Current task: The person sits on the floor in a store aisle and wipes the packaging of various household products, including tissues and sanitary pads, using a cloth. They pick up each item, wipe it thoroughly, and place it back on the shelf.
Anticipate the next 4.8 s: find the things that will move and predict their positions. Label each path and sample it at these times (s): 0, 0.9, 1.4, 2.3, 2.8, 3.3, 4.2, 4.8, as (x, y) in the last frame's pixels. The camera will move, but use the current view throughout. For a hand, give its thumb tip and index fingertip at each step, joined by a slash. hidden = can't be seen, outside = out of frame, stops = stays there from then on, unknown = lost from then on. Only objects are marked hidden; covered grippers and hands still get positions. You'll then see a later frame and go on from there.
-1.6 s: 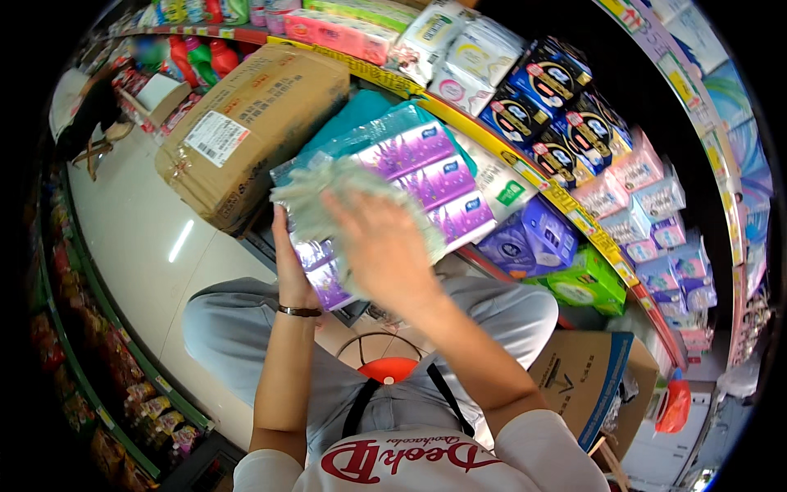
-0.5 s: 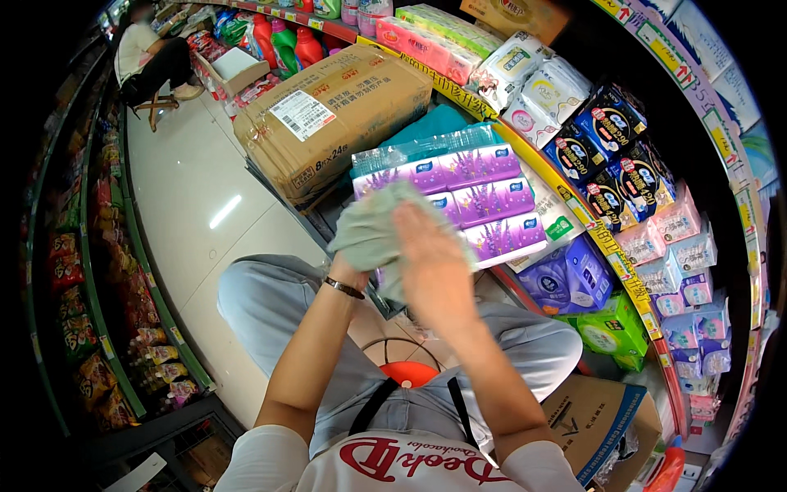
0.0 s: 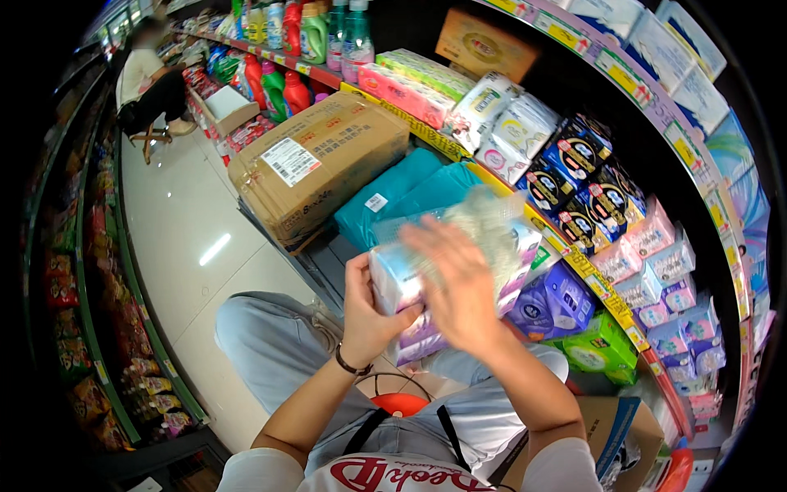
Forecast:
purple lavender tissue multipack: (449, 280) (447, 361) (446, 391) (439, 340) (470, 369) (447, 331) (420, 283) (431, 343)
pale green cleaning cloth: (477, 236) (518, 307) (513, 344) (554, 319) (592, 332) (567, 350) (410, 384) (410, 262)
left hand: (420, 307)/(381, 254) (412, 420)/(371, 341) (411, 444)/(403, 372) (300, 319)/(320, 287) (314, 340)/(337, 297) (311, 337)/(334, 282) (362, 311)/(395, 314) (393, 362)/(376, 289)
right hand: (433, 272)/(420, 235) (529, 325)/(529, 312) (527, 376)/(505, 353) (549, 355)/(524, 327) (607, 338)/(580, 284) (523, 396)/(529, 334) (433, 432)/(407, 419) (465, 293)/(433, 233)

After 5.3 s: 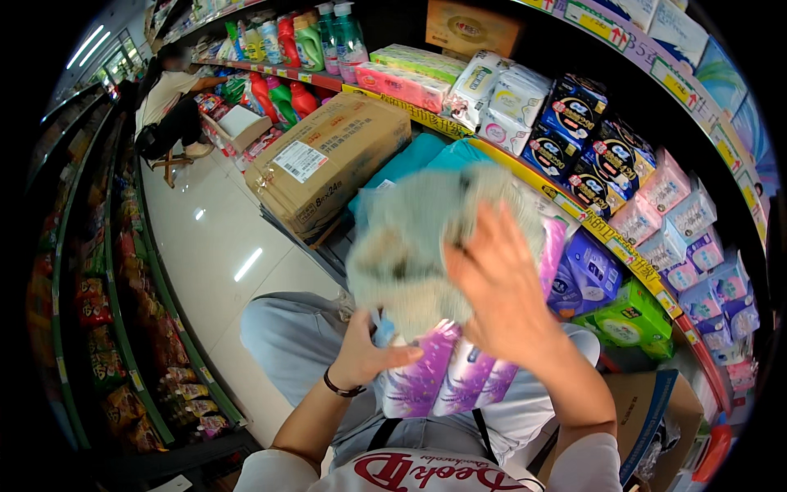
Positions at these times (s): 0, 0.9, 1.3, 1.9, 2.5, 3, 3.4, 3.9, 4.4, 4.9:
purple lavender tissue multipack: (457, 332) (367, 238) (421, 296) (375, 235) (388, 230) (454, 278) (399, 291) (271, 135) (281, 139) (268, 137)
pale green cleaning cloth: (424, 246) (421, 330) (577, 210) (493, 305) (526, 248) (559, 177) (492, 281) (453, 231) (452, 221) (471, 226)
left hand: (417, 351)/(400, 280) (324, 301)/(340, 275) (359, 347)/(365, 296) (353, 328)/(309, 286) (419, 338)/(328, 283) (415, 372)/(391, 296) (386, 339)/(368, 251) (256, 153)/(255, 97) (268, 148)/(246, 98) (455, 201)/(462, 185)
right hand: (461, 297)/(424, 250) (464, 380)/(460, 322) (522, 282)/(522, 252) (505, 300)/(469, 280) (508, 276)/(467, 262) (559, 224)/(542, 202) (528, 350)/(492, 286) (509, 186)/(472, 180) (491, 179)/(465, 180) (502, 181)/(472, 179)

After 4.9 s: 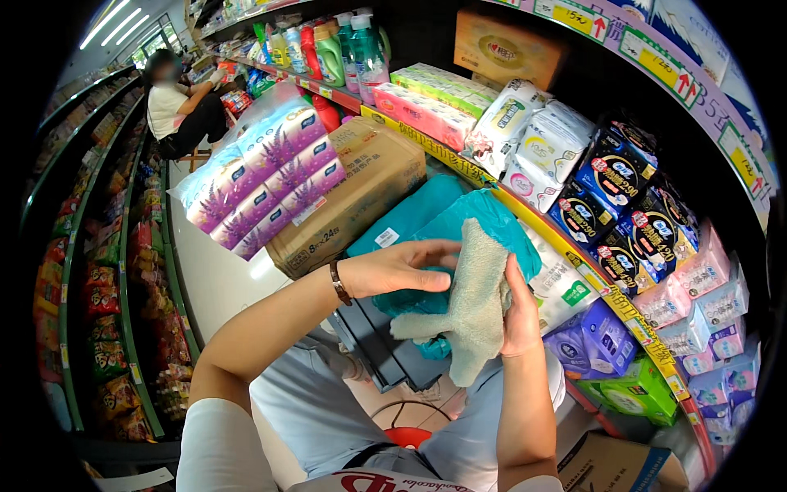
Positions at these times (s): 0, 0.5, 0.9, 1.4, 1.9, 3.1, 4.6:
pale green cleaning cloth: (470, 305) (498, 260) (503, 292) (507, 286) (509, 291) (487, 306) (555, 296)
long pink pocket tissue pack: (422, 117) (422, 117) (422, 117) (418, 113) (431, 88) (433, 221) (459, 328)
left hand: (449, 285)/(467, 255) (510, 204)/(508, 214) (453, 145)/(463, 126) (442, 131)/(464, 118) (433, 95)/(428, 56) (421, 208)/(421, 186) (457, 274)/(496, 304)
right hand: (514, 257)/(481, 247) (544, 253)/(521, 241) (478, 254)/(477, 247) (481, 261)/(488, 242) (492, 265)/(505, 252) (487, 258)/(453, 249) (579, 273)/(555, 267)

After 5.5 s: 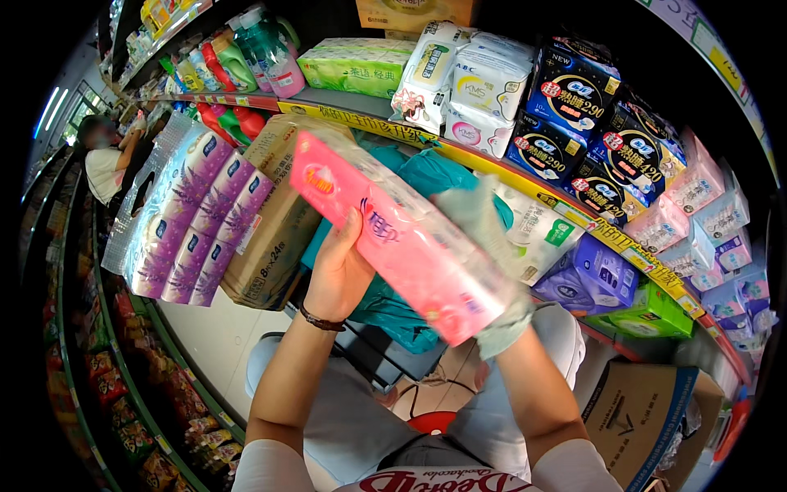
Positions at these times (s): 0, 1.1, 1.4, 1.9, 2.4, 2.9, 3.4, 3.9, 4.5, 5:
pale green cleaning cloth: (492, 264) (467, 300) (450, 278) (492, 201) (510, 242) (437, 271) (415, 317) (463, 251) (480, 247) (398, 312)
long pink pocket tissue pack: (396, 236) (408, 260) (397, 249) (453, 316) (469, 279) (416, 253) (310, 204) (427, 302) (406, 335) (302, 234)
left hand: (352, 212)/(374, 189) (407, 236)/(395, 198) (420, 248)/(363, 180) (450, 313)/(460, 256) (464, 347)/(454, 252) (412, 260)/(380, 197) (266, 227)/(295, 187) (429, 301)/(431, 254) (430, 272)/(452, 275) (296, 257)/(273, 220)
right hand: (459, 229)/(436, 213) (450, 242)/(423, 228) (450, 230)/(409, 229) (543, 198)/(490, 189) (534, 197)/(498, 193) (429, 249)/(430, 228) (398, 289)/(393, 269) (474, 235)/(450, 232) (497, 212)/(472, 216) (477, 223)/(426, 218)

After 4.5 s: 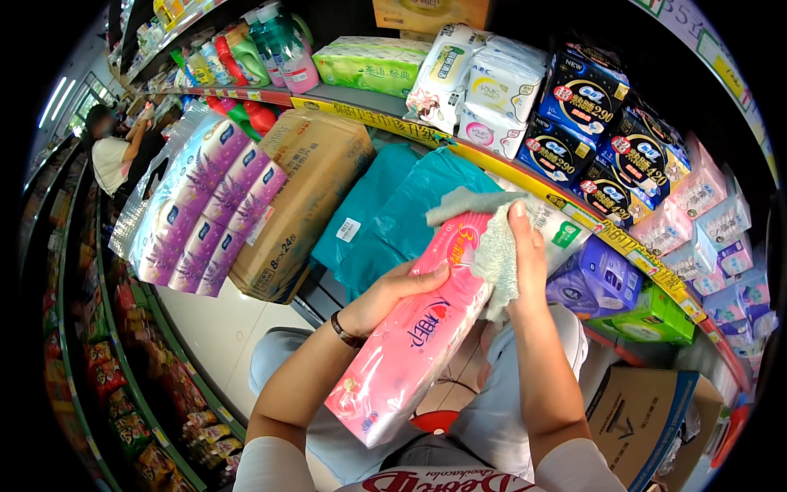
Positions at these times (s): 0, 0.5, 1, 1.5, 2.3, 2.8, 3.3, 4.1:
pale green cleaning cloth: (492, 244) (409, 306) (491, 199) (388, 254) (445, 271) (491, 262) (515, 253) (529, 238)
long pink pocket tissue pack: (416, 330) (319, 226) (478, 266) (459, 186) (368, 203) stops
long green pocket tissue pack: (366, 68) (366, 68) (366, 68) (366, 68) (366, 68) (366, 68) (361, 67) (366, 46)
left hand: (443, 266)/(463, 270) (312, 246)/(288, 210) (422, 339)/(372, 237) (417, 269)/(381, 210) (386, 252)/(391, 233) (446, 144)/(435, 131) (373, 89)/(404, 53) (353, 8)/(315, 2)
right hand: (509, 210)/(484, 213) (490, 219)/(439, 214) (579, 196)/(545, 187) (444, 256)/(417, 245) (472, 285)/(447, 240) (523, 226)/(472, 211) (549, 213)/(513, 193) (549, 215)/(511, 199)

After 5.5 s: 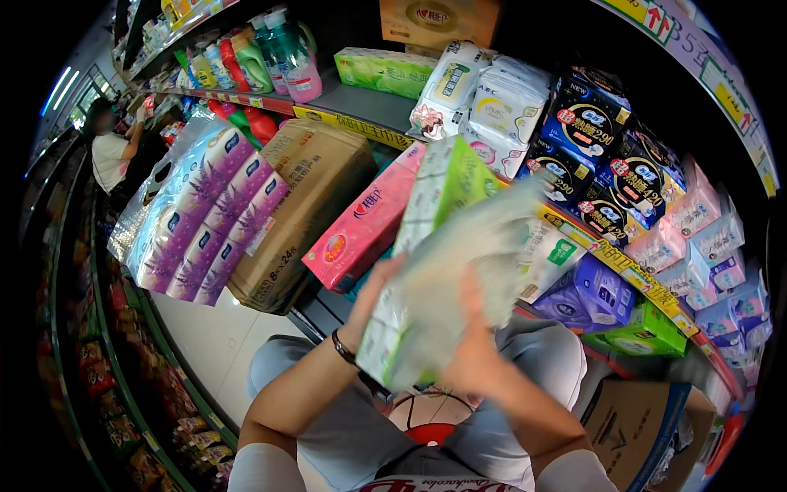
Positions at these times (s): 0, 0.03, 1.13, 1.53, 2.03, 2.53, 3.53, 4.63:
pale green cleaning cloth: (465, 277) (429, 295) (508, 247) (541, 257) (486, 257) (475, 261) (457, 300) (447, 278)
long green pocket tissue pack: (424, 246) (419, 233) (439, 342) (438, 304) (430, 258) (454, 298) (372, 247) (356, 302)
left hand: (394, 254)/(435, 259) (393, 258)/(429, 260) (444, 330)/(462, 311) (412, 292)/(461, 296) (433, 295)/(433, 245) (426, 270)/(460, 267) (341, 239)/(383, 226) (425, 305)/(378, 226)
right hand: (428, 329)/(422, 290) (418, 346)/(406, 309) (523, 261)/(507, 246) (552, 239)/(529, 237) (465, 278)/(471, 249) (473, 279)/(470, 234) (468, 271)/(437, 256) (424, 343)/(412, 304)

